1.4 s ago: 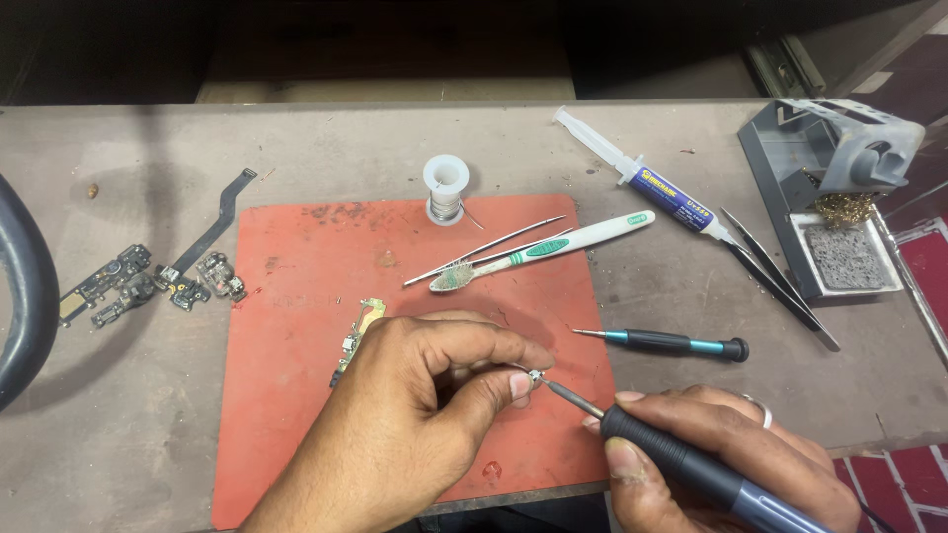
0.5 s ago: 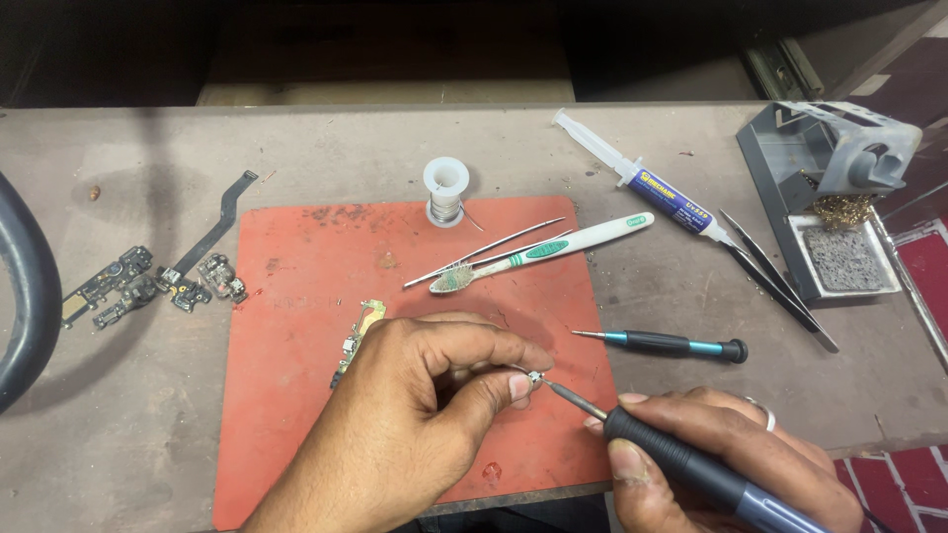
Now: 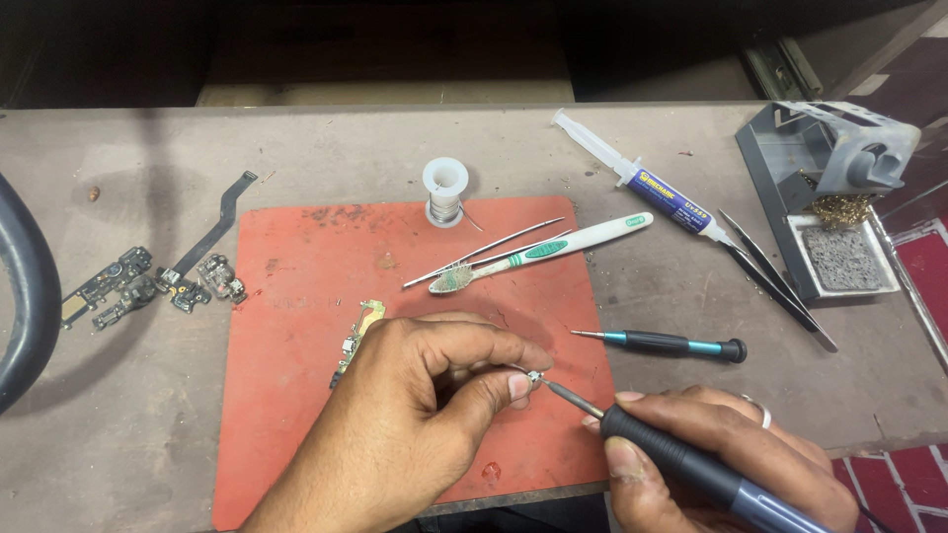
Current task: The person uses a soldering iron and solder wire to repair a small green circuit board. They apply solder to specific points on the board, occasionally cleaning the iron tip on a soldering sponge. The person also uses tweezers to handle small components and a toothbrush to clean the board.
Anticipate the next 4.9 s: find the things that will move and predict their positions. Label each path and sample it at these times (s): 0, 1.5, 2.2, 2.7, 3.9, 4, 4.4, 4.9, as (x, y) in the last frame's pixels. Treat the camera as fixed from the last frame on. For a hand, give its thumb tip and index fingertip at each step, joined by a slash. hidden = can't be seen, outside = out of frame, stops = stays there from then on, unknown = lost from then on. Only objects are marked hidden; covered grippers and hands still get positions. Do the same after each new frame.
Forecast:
blue and black soldering iron: (696, 468) (697, 470) (695, 471) (698, 470) (761, 465) (774, 467) (770, 462) (770, 422)
left hand: (513, 386)/(543, 369) (512, 388)/(543, 370) (511, 386)/(542, 372) (514, 387)/(542, 373) (490, 331)/(504, 320) (492, 312)/(523, 300) (515, 294)/(535, 294) (549, 306)/(570, 284)
right hand: (616, 434)/(636, 397) (616, 435)/(634, 397) (614, 442)/(632, 405) (619, 443)/(638, 403) (675, 428)/(674, 386) (682, 426)/(681, 381) (674, 410)/(672, 376) (676, 375)/(678, 337)

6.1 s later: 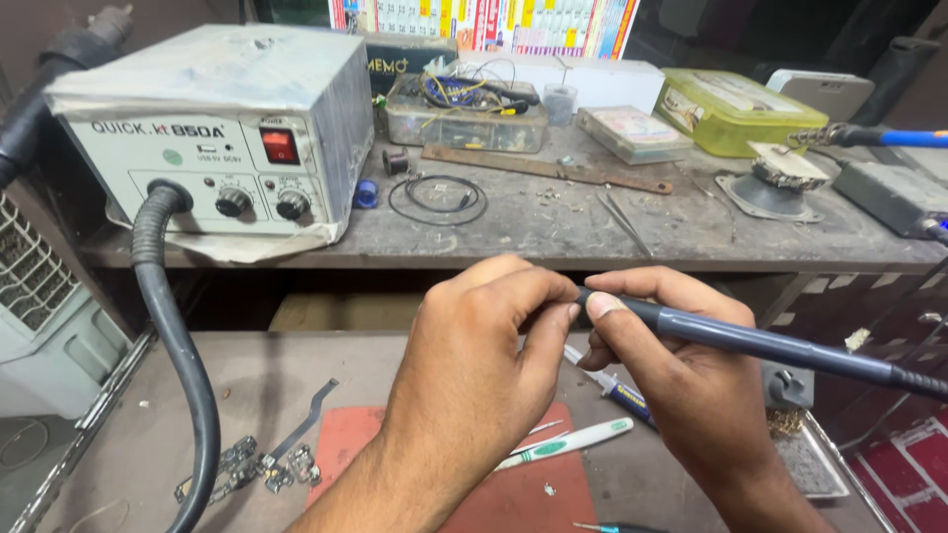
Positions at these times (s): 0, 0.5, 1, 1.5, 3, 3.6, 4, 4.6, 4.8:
blue and black soldering iron: (726, 336) (700, 329) (698, 329) (697, 336) outside outside outside (885, 509) outside
thin copper desoldering braid: hidden hidden hidden hidden hidden hidden (882, 239) outside outside
left hand: (568, 309)/(570, 301) (558, 292)/(559, 282) (557, 288)/(558, 278) (560, 284)/(564, 275) (706, 127)/(716, 126) (760, 102)/(776, 104) (768, 158)/(798, 164) (673, 390)/(682, 373) (591, 464)/(626, 434)
right hand: (600, 308)/(587, 292) (597, 298)/(589, 276) (595, 294)/(592, 269) (595, 295)/(592, 269) (872, 178)/(870, 173) (912, 183)/(914, 172) outside (751, 443)/(776, 392) (670, 486)/(689, 436)

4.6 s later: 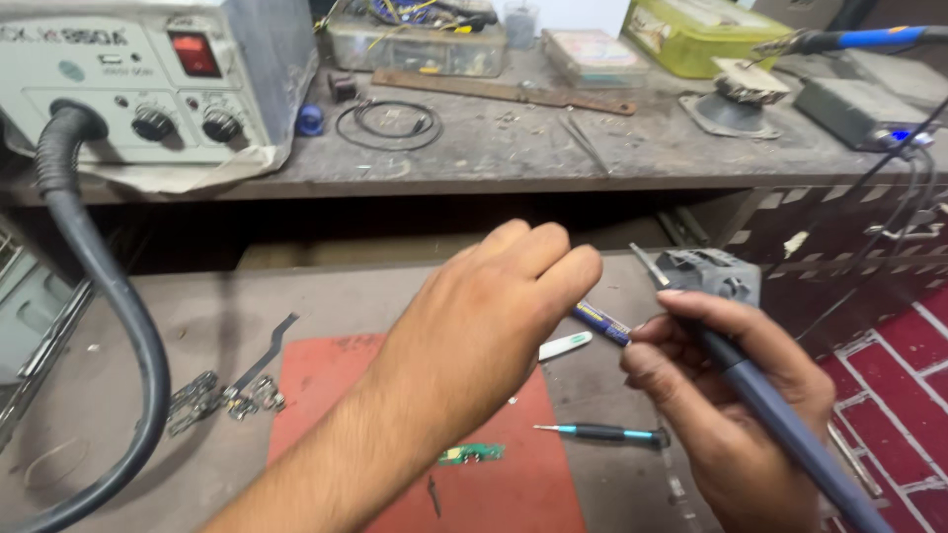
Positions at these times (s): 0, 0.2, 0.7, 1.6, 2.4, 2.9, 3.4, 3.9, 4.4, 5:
blue and black soldering iron: (763, 400) (678, 445) (572, 529) outside outside outside outside outside (539, 530) outside
thin copper desoldering braid: (670, 471) (591, 481) (459, 498) outside outside outside outside outside outside outside
left hand: (555, 308)/(560, 288) (476, 396)/(506, 358) (415, 519)/(426, 495) outside outside outside outside outside outside outside
right hand: (642, 356)/(665, 302) (574, 413)/(590, 361) (491, 518)/(507, 462) outside outside/(503, 514) outside outside outside/(491, 514) outside/(470, 498) outside

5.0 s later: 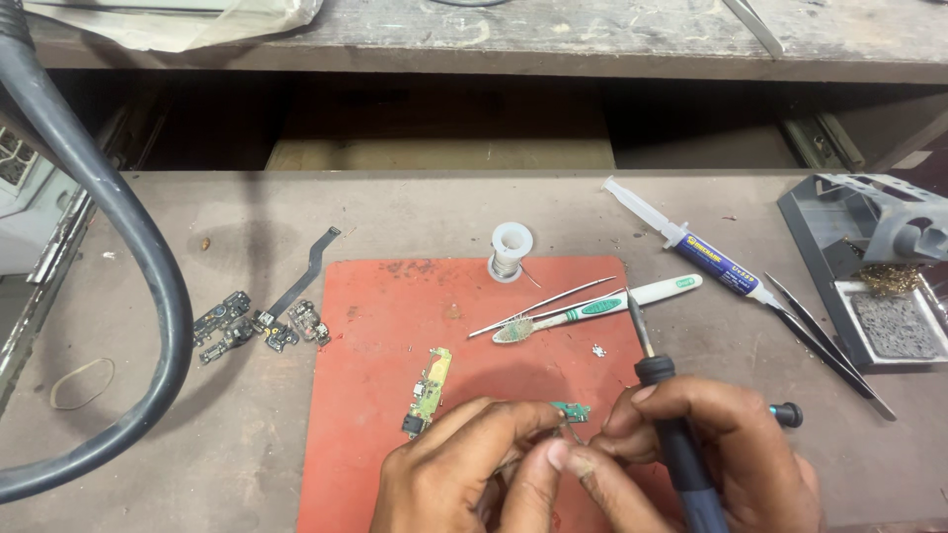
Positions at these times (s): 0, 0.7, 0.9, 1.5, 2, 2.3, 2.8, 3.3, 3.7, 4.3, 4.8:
blue and black soldering iron: (684, 462) (680, 467) (672, 466) (674, 452) (725, 442) (711, 443) (683, 488) (652, 499) (650, 496) (645, 496) (635, 496)
small green circuit board: (569, 412) (569, 412) (569, 412) (569, 412) (569, 412) (551, 406) stops
thin copper desoldering braid: (570, 434) (560, 444) (565, 456) (578, 449) (539, 432) (538, 418) stops
left hand: (551, 445)/(548, 425) (547, 461)/(537, 442) (553, 476)/(539, 451) (557, 467)/(563, 442) (518, 443)/(515, 430) (521, 424)/(510, 407) (521, 428)/(518, 414) (523, 430)/(514, 423) (519, 434)/(516, 421) (523, 436)/(518, 424) (520, 443)/(521, 421)
right hand: (576, 436)/(647, 399) (604, 451)/(645, 418) (597, 463)/(638, 433) (602, 441)/(640, 388) (681, 428)/(688, 369) (692, 432)/(697, 372) (653, 484)/(678, 447) (630, 500)/(645, 462) (626, 490)/(641, 456) (616, 488)/(637, 458) (606, 487)/(625, 455)

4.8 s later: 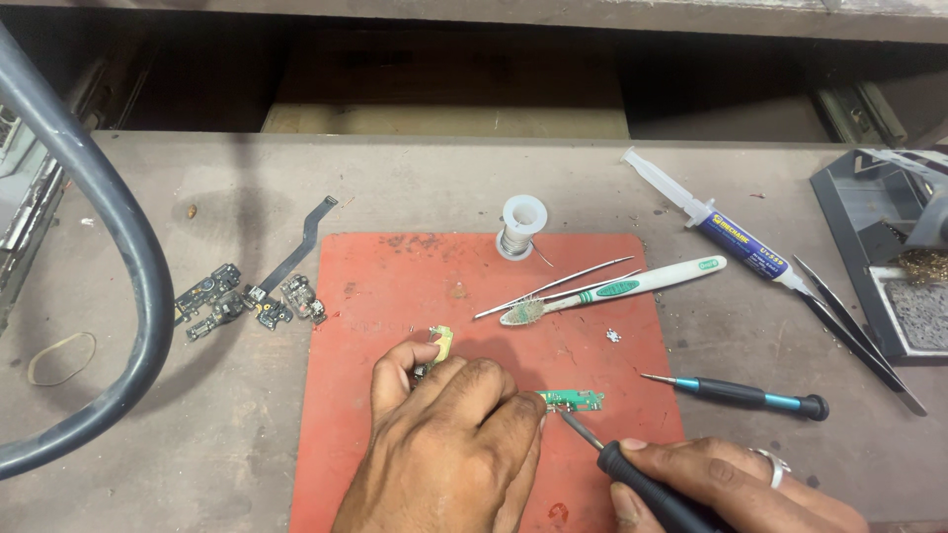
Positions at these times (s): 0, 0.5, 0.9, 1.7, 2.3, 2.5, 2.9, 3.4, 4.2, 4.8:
blue and black soldering iron: (649, 490) (633, 497) (637, 492) (639, 493) (642, 494) (643, 494) (641, 490) (636, 494) (629, 499) (627, 496)
left hand: (529, 432)/(530, 409) (523, 432)/(528, 412) (525, 425)/(523, 405) (510, 439)/(532, 396) (498, 432)/(534, 403) (503, 427)/(535, 401) (507, 423)/(535, 401) (521, 422)/(531, 402) (521, 427)/(527, 410) (500, 438)/(531, 405)
right hand: (618, 479)/(640, 448) (616, 505)/(621, 460) (613, 479)/(637, 454) (616, 486)/(637, 461) (616, 478)/(641, 456) (619, 482)/(641, 456) (614, 477)/(638, 453) (617, 494)/(631, 455) (619, 515)/(622, 469) (606, 495)/(623, 464)

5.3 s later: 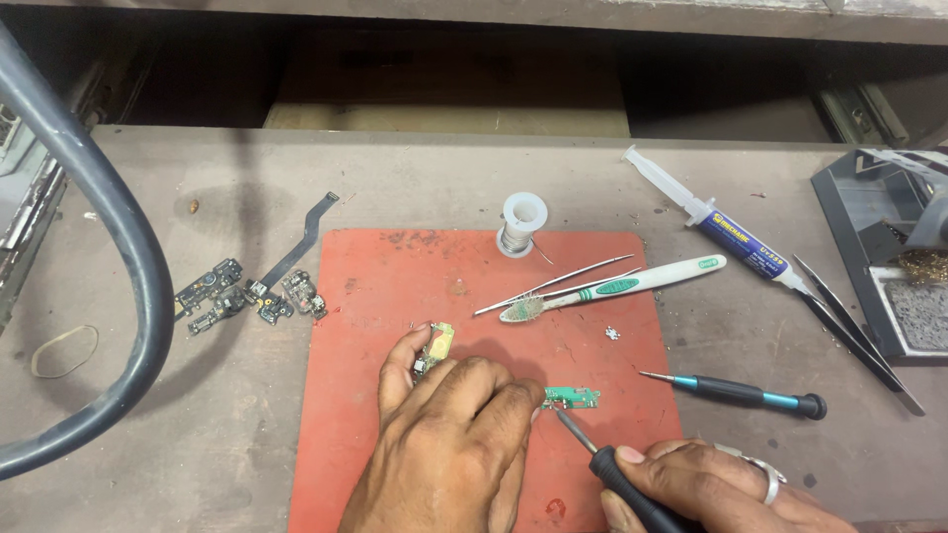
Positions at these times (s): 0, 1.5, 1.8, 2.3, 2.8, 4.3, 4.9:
blue and black soldering iron: (631, 493) (735, 452) (726, 453) (713, 419) (670, 407) (652, 405) (653, 404)
small green circuit board: (569, 397) (570, 399) (570, 399) (570, 399) (560, 397) (545, 398) (555, 396)
thin copper desoldering braid: (551, 407) (601, 452) (595, 424) (570, 412) (563, 404) stops
left hand: (510, 423)/(525, 395) (558, 453)/(573, 423) (536, 449)/(560, 414) (532, 426)/(533, 406) (510, 455)/(528, 409) (513, 450)/(537, 420) (535, 430)/(524, 410)
right hand: (620, 507)/(618, 459) (640, 452)/(715, 409) (645, 434)/(705, 405) (637, 397)/(671, 349) (609, 387)/(636, 339) (577, 386)/(609, 340) (581, 389)/(613, 341)

